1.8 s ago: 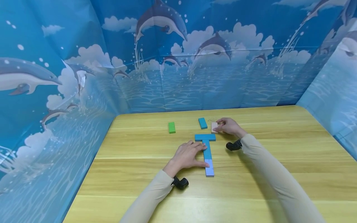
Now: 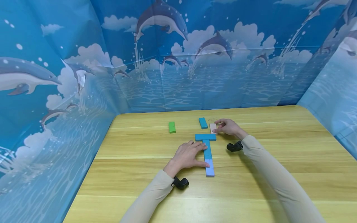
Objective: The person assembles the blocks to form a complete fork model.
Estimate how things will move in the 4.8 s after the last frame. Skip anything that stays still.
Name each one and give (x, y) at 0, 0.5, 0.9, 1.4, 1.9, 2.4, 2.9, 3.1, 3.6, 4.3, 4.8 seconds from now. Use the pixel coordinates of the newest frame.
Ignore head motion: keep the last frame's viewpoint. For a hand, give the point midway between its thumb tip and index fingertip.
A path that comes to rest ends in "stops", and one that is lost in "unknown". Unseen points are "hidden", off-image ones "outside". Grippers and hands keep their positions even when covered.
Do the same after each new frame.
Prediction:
right hand: (219, 127) (220, 127) (220, 127) (219, 123) (210, 120) (208, 122) (208, 124) stops

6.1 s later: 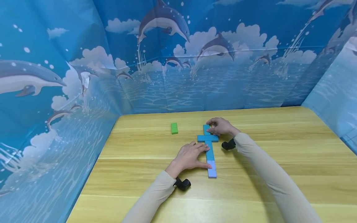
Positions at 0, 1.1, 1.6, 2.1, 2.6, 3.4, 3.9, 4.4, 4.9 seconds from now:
right hand: (212, 127) (192, 124) (210, 130) (215, 140) stops

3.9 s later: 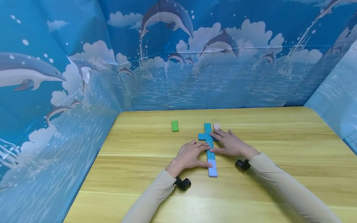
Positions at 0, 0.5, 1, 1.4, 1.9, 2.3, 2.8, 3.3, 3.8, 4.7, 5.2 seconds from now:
green block: (175, 126) (175, 126) (175, 126) (175, 126) (175, 126) (175, 126) (175, 126) (175, 126) (176, 126) (197, 128) (198, 128)

